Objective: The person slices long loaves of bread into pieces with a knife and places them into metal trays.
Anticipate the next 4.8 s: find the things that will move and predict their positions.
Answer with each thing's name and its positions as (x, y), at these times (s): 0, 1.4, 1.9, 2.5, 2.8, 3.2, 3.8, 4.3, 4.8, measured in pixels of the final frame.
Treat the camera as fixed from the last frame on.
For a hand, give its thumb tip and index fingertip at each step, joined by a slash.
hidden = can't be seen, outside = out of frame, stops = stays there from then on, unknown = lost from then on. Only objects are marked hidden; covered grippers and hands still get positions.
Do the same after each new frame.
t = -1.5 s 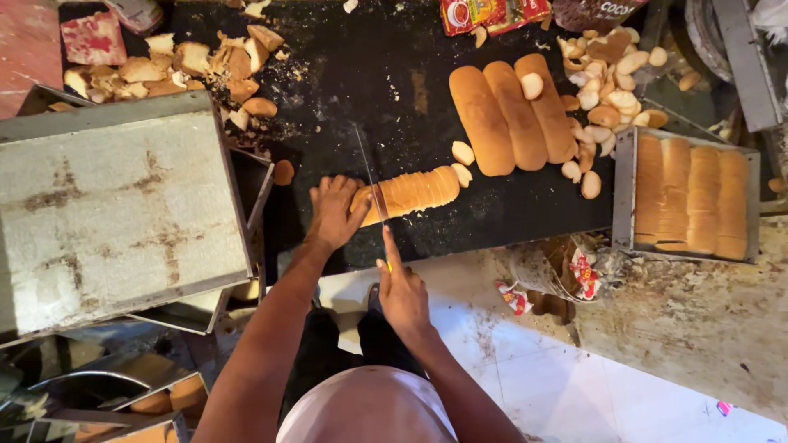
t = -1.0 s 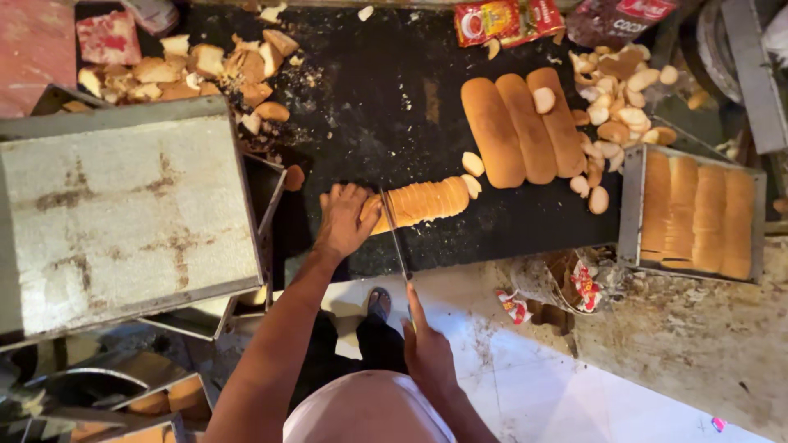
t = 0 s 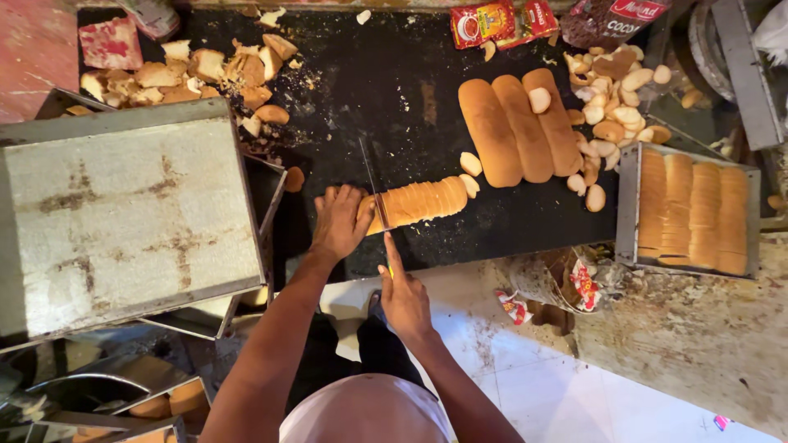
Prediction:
long knife with yellow-green handle: (378, 197) (373, 218) (375, 246) (361, 204) (370, 248) (371, 262) (356, 206) (356, 221) (347, 206)
left hand: (371, 208)/(364, 199) (365, 213)/(356, 200) (363, 211)/(353, 197) (360, 214)/(353, 199) (359, 211)/(352, 195) (359, 214)/(353, 197) (354, 215)/(352, 202) (352, 216)/(350, 204) (348, 218)/(350, 206)
right hand: (382, 270)/(392, 235) (376, 293)/(388, 258) (377, 313)/(387, 277) (363, 276)/(374, 240) (375, 321)/(385, 282) (372, 326)/(383, 291) (357, 278)/(369, 243) (358, 294)/(370, 259) (348, 281)/(361, 245)

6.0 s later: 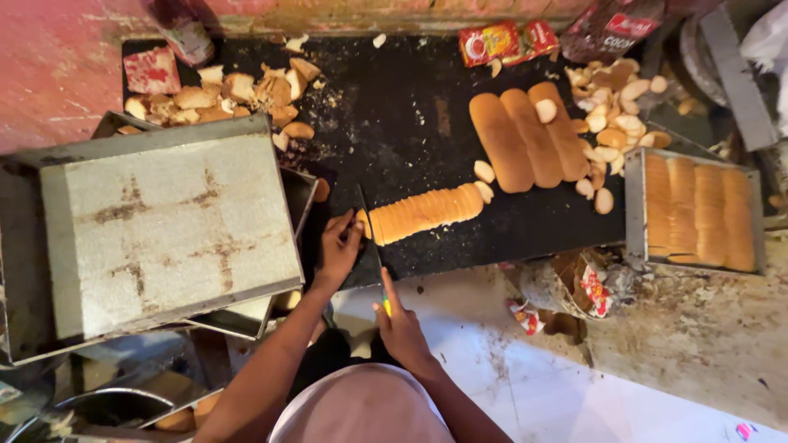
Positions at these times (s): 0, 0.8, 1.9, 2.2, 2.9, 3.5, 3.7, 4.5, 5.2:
long knife with yellow-green handle: (373, 240) (372, 250) (353, 251) (359, 256) (414, 87) (397, 84) stops
sliced bread loaf: (422, 212) (430, 218) (430, 218) (430, 218) (430, 204) (370, 152) (173, 163) (26, 269) (26, 269)
bread end piece: (361, 223) (354, 255) (346, 252) (345, 249) (312, 74) stops
pale bread slice: (484, 171) (484, 171) (484, 171) (484, 171) (484, 171) (484, 171) (484, 171) (484, 171) (443, 153)
left hand: (362, 229)/(355, 212) (358, 265)/(364, 254) (361, 261)/(357, 245) (360, 261)/(352, 245) (389, 206)/(370, 169) (341, 212)/(305, 166) (173, 238)/(90, 217) (64, 312)/(23, 281) (461, 252)/(464, 231)
right hand: (376, 308)/(389, 271) (395, 324)/(400, 283) (383, 318)/(385, 280) (386, 324)/(389, 286) (457, 151)/(493, 108) (401, 173)/(390, 113) (213, 168)/(146, 116) (257, 170)/(247, 147) (435, 168)/(465, 143)

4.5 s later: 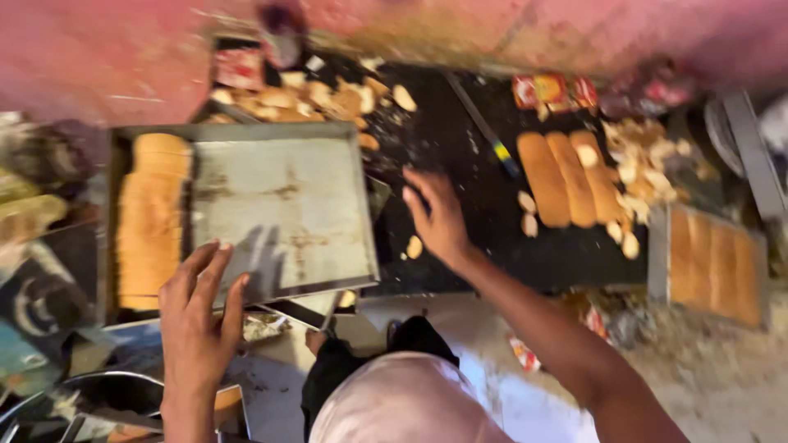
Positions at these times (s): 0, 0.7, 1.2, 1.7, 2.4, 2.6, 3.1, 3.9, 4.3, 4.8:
large metal tray: (240, 219) (240, 219) (240, 219) (240, 219) (240, 219) (240, 219) (231, 226) (234, 226) (162, 138) (260, 224)
round bread slice: (587, 155) (587, 155) (583, 174) (593, 144) stops
pale bread slice: (527, 202) (505, 204) (453, 168) stops
left hand: (242, 282)/(226, 247) (576, 304)/(580, 285) (555, 293)/(554, 274) (561, 261)/(546, 250) (568, 270)/(565, 254) (500, 302)/(496, 283) (252, 289)/(219, 298) (255, 305)/(216, 318) (138, 226)/(107, 225) (267, 302)/(226, 313)
right hand: (405, 191)/(405, 170) (530, 219)/(563, 203) (637, 205)/(642, 173) (637, 183)/(655, 171) (531, 186)/(545, 154) (503, 190)/(517, 149) (372, 207)/(368, 202) (382, 215)/(374, 210) (344, 131)/(342, 126) (386, 220)/(373, 208)

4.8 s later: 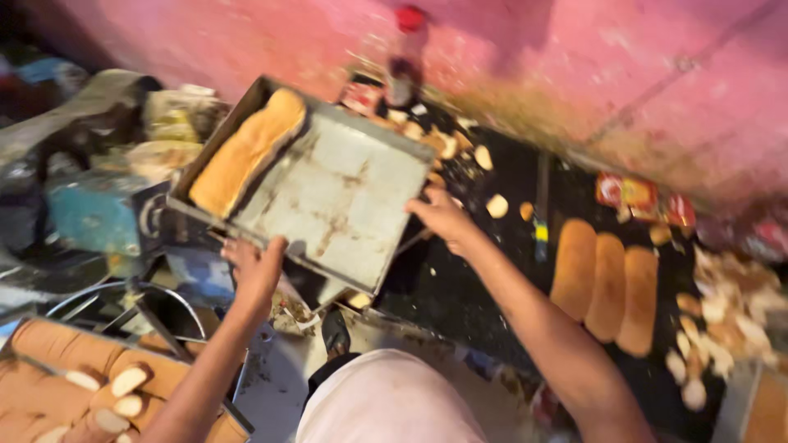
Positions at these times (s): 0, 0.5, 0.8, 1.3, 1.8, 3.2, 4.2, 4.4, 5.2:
long knife with yellow-green handle: (543, 206) (543, 206) (585, 238) (716, 321) (668, 314) (617, 419) (629, 282) (617, 320) (580, 409)
large metal tray: (308, 187) (326, 209) stops
long golden bread loaf: (573, 271) (573, 271) (573, 271) (573, 271) (573, 271) (573, 271) (573, 271) (573, 271) (605, 281)
left hand: (280, 240)/(246, 239) (408, 278)/(392, 239) (554, 365)/(570, 341) (648, 354)/(671, 317) (656, 346)/(655, 304) (629, 353)/(651, 299) (616, 313)/(607, 278) (614, 312)/(607, 277) (629, 353)/(628, 280)
right hand: (405, 205)/(400, 193) (552, 253)/(578, 235) (591, 287)/(594, 282) (725, 399)/(777, 393) (684, 383)/(716, 355) outside (638, 340)/(664, 313) (631, 369)/(654, 345) outside

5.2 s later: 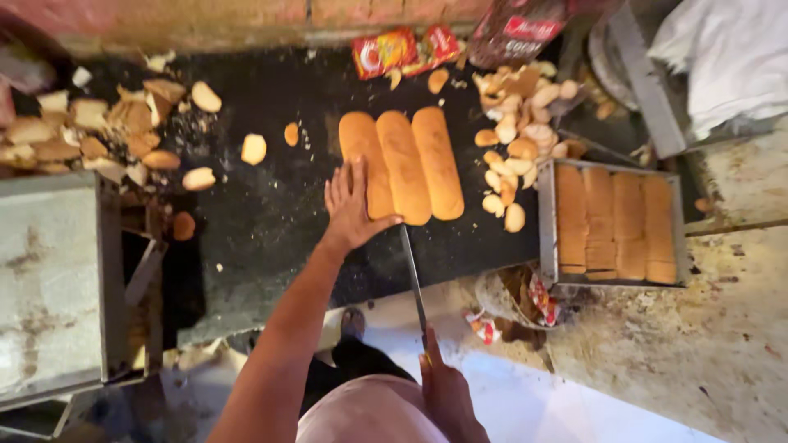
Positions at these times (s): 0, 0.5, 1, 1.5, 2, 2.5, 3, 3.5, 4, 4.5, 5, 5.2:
long knife with yellow-green handle: (415, 285) (452, 245) (358, 238) (353, 223) (346, 210) (362, 221) (338, 212) (335, 211) (334, 213) (352, 256) (352, 247) (336, 223)
long golden bread loaf: (366, 164) (307, 235) (292, 250) (293, 247) (290, 247) (288, 250) (290, 248) (290, 249) (292, 250) (291, 251) (295, 247) (301, 246)
left hand: (401, 223)/(356, 159) (274, 281)/(272, 221) (340, 237)/(325, 204) (344, 228)/(327, 202) (342, 228)/(328, 202) (339, 226)/(325, 202) (336, 226)/(318, 204) (336, 225)/(318, 204) (332, 230)/(314, 209) stops
right hand: (422, 362)/(435, 327) (441, 311)/(455, 284) (376, 308)/(378, 273) (373, 296)/(375, 263) (366, 275)/(366, 245) (379, 302)/(385, 270) (361, 283)/(361, 249) (357, 282)/(358, 244) (352, 287)/(356, 249) (368, 327)/(372, 288) (372, 319)/(376, 281) (353, 296)/(357, 256)

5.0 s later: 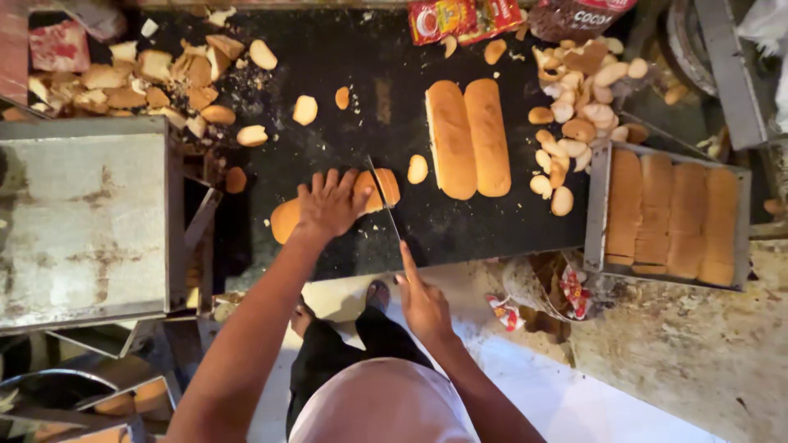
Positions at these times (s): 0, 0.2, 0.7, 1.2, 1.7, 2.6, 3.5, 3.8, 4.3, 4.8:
long knife with yellow-green handle: (389, 212) (378, 185) (373, 183) (378, 210) (381, 172) (379, 180) (369, 165) (371, 183) (379, 189) (380, 221)
long golden bread loaf: (335, 206) (341, 204) (338, 205) (335, 205) (347, 198) (349, 196) (351, 198) (350, 198) (356, 193) (350, 192)
right hand: (401, 284)/(410, 248) (386, 258)/(394, 221) (387, 259)/(394, 221) (391, 280)/(397, 244) (393, 245)/(401, 207) (389, 251)/(396, 217) (377, 243)/(387, 205) (380, 251)/(387, 214) (390, 264)/(399, 229) (389, 282)/(395, 245)

